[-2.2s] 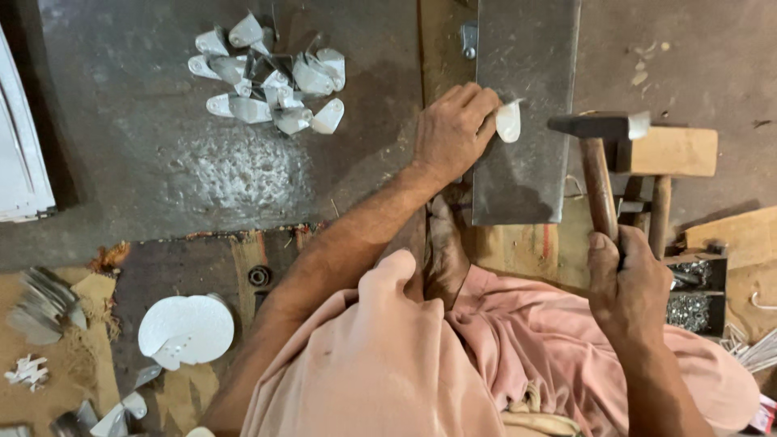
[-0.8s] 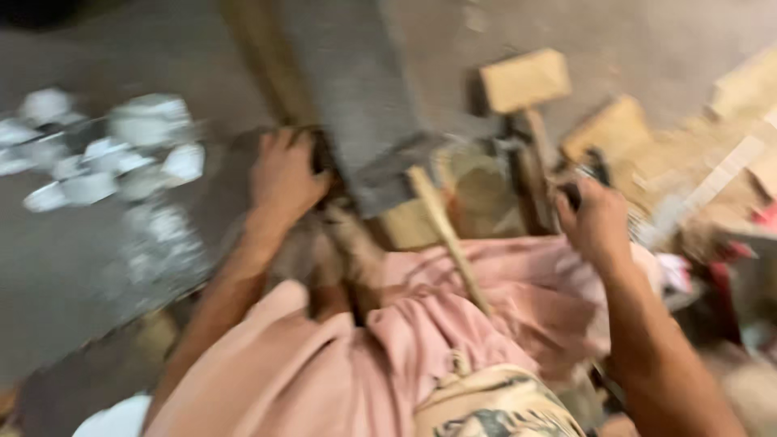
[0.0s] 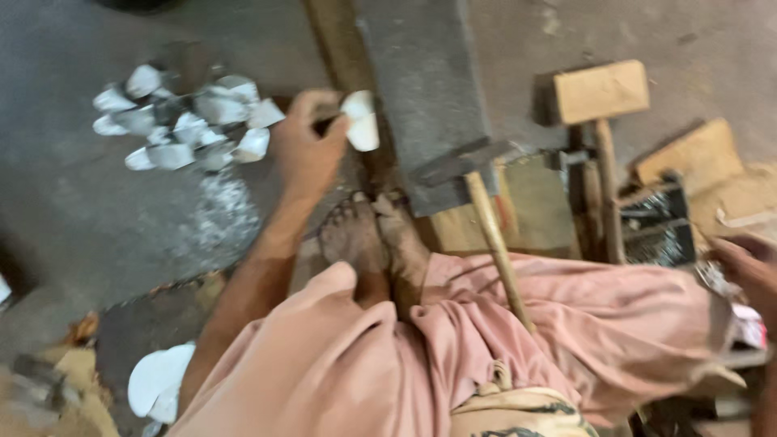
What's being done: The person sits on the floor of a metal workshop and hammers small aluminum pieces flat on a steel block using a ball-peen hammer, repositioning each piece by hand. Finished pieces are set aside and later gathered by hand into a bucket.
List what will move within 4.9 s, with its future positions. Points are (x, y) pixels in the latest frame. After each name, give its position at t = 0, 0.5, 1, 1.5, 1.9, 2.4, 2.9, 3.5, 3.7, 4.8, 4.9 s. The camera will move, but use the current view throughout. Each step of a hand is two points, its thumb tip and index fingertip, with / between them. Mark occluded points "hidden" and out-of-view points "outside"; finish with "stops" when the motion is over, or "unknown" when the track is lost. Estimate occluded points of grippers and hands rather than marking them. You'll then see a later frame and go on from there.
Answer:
metal hammer with wooden handle: (488, 221) (488, 221) (488, 221) (489, 215) (501, 166) (486, 152) (517, 144) (474, 153) (474, 152) (501, 193) (499, 223)
bent aluminum bracket: (359, 120) (402, 101) (387, 71) (413, 94) (415, 102) (415, 103) (414, 105) (415, 106) (413, 106) (404, 105) (408, 109)
left hand: (345, 120)/(333, 100) (391, 100)/(381, 91) (374, 76)/(365, 70) (399, 93)/(391, 89) (401, 99)/(390, 97) (403, 101)/(392, 98) (399, 104)/(389, 103) (402, 104)/(392, 101) (403, 106)/(394, 102) (396, 103)/(398, 96) (408, 93)/(410, 97)
right hand: (696, 244)/(701, 239) (579, 162)/(568, 155) (431, 116)/(438, 104) (495, 252)/(518, 245) (524, 209)/(528, 218) (509, 190)/(515, 186) (530, 197)/(534, 201) (506, 190)/(517, 168) (509, 187)/(521, 167) (513, 214)/(515, 240) (524, 231)/(522, 258)

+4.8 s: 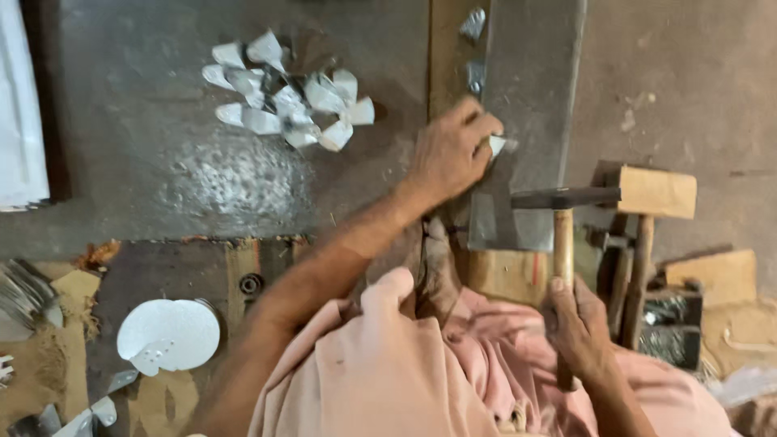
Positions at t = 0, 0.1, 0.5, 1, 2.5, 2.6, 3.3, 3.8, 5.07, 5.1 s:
metal hammer with wooden handle: (563, 249) (548, 277) (541, 289) (541, 289) (572, 256) (574, 226) (690, 260) (542, 274) (539, 292) (539, 292)
bent aluminum bracket: (497, 144) (498, 148) (503, 163) (470, 129) (511, 154) (511, 155) (510, 157) hidden (365, 130) (365, 130)
left hand: (489, 140)/(495, 135) (501, 135)/(502, 139) (497, 155)/(501, 138) (459, 129)/(450, 121) (502, 145)/(494, 143) (502, 148)/(495, 144) (499, 149)/(492, 146) (397, 118)/(388, 89) (442, 135)/(444, 126) (445, 135)/(448, 126)
right hand: (556, 273)/(549, 298) (559, 293)/(548, 318) (619, 289)/(615, 280) (563, 171)/(556, 183) (581, 288)/(572, 292) (584, 279)/(588, 271) (641, 287)/(630, 294) (556, 293)/(543, 301) (577, 227)/(574, 222) (573, 217)/(572, 213)

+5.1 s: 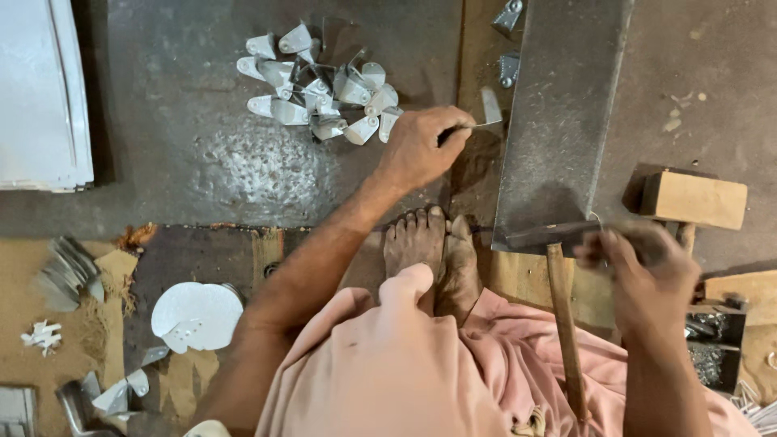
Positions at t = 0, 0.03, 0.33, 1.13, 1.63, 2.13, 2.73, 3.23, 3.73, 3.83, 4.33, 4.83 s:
metal hammer with wooden handle: (562, 297) (562, 297) (562, 297) (568, 285) (598, 270) (580, 228) (746, 347) (566, 293) stops
bent aluminum bracket: (489, 109) (496, 108) (542, 145) (541, 144) (540, 159) (537, 163) (538, 164) (521, 155) (505, 146) (496, 128) (524, 127) (537, 135)
left hand: (469, 133)/(471, 123) (472, 133)/(476, 123) (520, 153)/(517, 139) (534, 139)/(528, 127) (534, 150)/(524, 145) (530, 155)/(527, 152) (526, 155)/(518, 158) (546, 153)/(544, 155) (504, 141)/(500, 132) (493, 125)/(491, 117) (512, 123)/(506, 112) (527, 132)/(519, 122)
right hand: (607, 233)/(605, 228) (604, 222)/(603, 218) (545, 174)/(559, 170) (567, 320)/(592, 327) (592, 311)/(605, 319) (580, 277)/(589, 267) (659, 305)/(644, 297) (605, 300)/(588, 311) (575, 280)/(568, 270) (594, 237)/(590, 235) (556, 166)/(558, 159) (601, 173)/(601, 170)

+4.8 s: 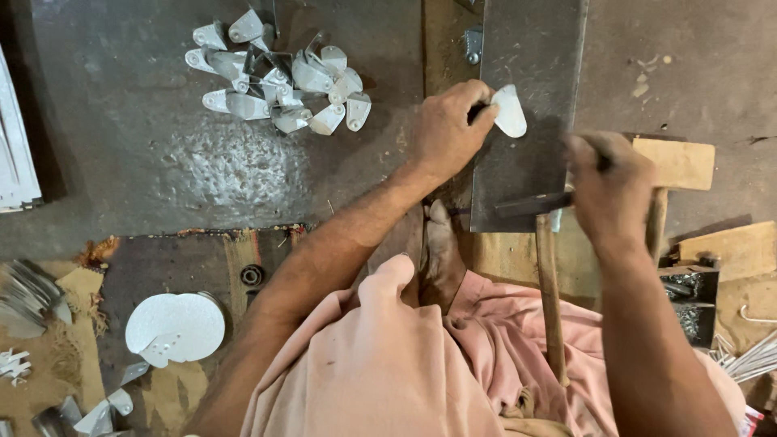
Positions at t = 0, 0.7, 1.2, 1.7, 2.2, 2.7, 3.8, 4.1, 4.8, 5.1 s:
metal hammer with wooden handle: (548, 267) (579, 220) (579, 198) (613, 204) (565, 234) (540, 256) (540, 256) (540, 256) (566, 242) (591, 196)
bent aluminum bracket: (509, 110) (511, 132) (510, 134) (509, 133) (434, 123) (337, 128) stops
bent aluminum bracket: outside outside outside outside outside outside (481, 82) (490, 89) (508, 119) (510, 121)
left hand: (497, 108)/(488, 99) (499, 122)/(492, 119) (497, 124)/(492, 123) (497, 123)/(490, 124) (425, 115)/(423, 110) outside (474, 90)/(467, 91) (482, 89)/(470, 77) (498, 113)/(488, 107) (497, 115)/(490, 110)
right hand: (574, 145)/(574, 142) (586, 262)/(584, 255) (578, 232)/(590, 218) (592, 249)/(593, 249) (553, 255)/(553, 267) (616, 232)/(610, 218) (529, 144)/(532, 132) (516, 137)/(524, 126) (564, 274)/(560, 273) (592, 234)/(604, 222)

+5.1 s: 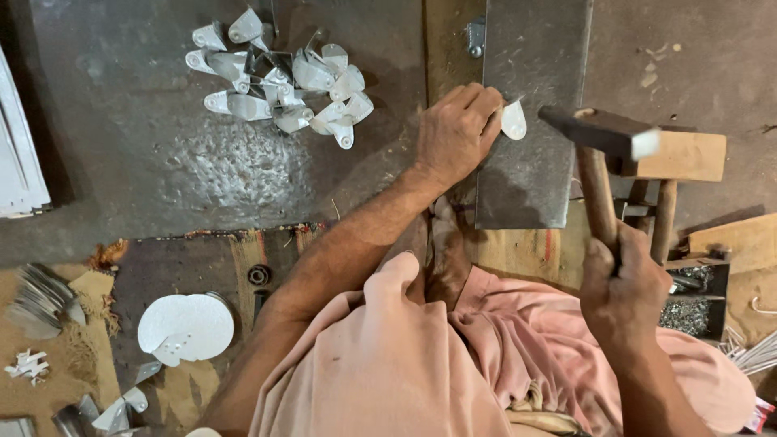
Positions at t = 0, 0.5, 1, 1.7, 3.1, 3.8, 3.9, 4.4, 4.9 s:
metal hammer with wooden handle: (597, 194) (561, 181) (750, 289) (549, 268) (565, 248) (582, 200) (622, 208) (615, 202) (649, 228)
bent aluminum bracket: (514, 119) (511, 122) (512, 121) (514, 129) (514, 125) (516, 132) (517, 132) (490, 128) (428, 122)
left hand: (501, 111)/(493, 107) (500, 114)/(493, 111) (497, 114)/(489, 115) (510, 121)/(518, 80) (504, 119)/(492, 113) (498, 124)/(494, 122) (502, 128)/(496, 122) (473, 125)/(467, 111) (294, 101)/(286, 89)
right hand: (598, 232)/(610, 219) (573, 235)/(588, 226) (689, 264)/(669, 240) (608, 268)/(611, 256) (562, 286)/(580, 291) (592, 243)/(578, 250) (619, 254)/(607, 253) (600, 223)/(600, 238) (728, 319)/(721, 305)

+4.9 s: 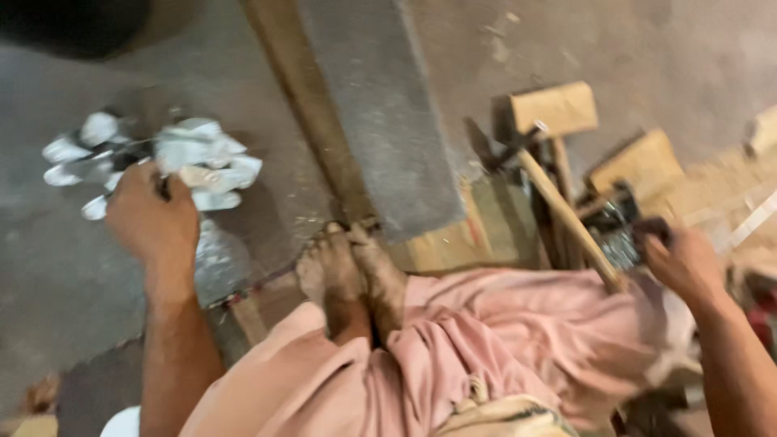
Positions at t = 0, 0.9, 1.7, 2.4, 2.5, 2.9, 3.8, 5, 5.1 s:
metal hammer with wooden handle: (555, 200) (555, 200) (555, 200) (555, 200) (555, 200) (555, 200) (540, 175) (442, 177) (449, 178)
bent aluminum bracket: (303, 165) (221, 181) stops
bent aluminum bracket: (317, 80) (303, 93) (340, 125) (337, 118) (353, 132) (385, 144) (372, 136) stops
left hand: (178, 182)/(165, 174) (306, 98)/(300, 86) (341, 120)/(329, 108) (329, 111)/(334, 105) (345, 119)/(348, 109) (376, 133)/(373, 118) (369, 127)/(359, 125) (364, 132)/(358, 135) (362, 133)/(358, 135)
right hand: (655, 240)/(646, 229) (601, 247)/(624, 244) (521, 158)/(520, 159) (386, 139)/(388, 132) (413, 117)/(411, 124) (398, 148)/(394, 148) (546, 205)/(546, 212) (474, 212)/(488, 208) (471, 209)/(482, 209)

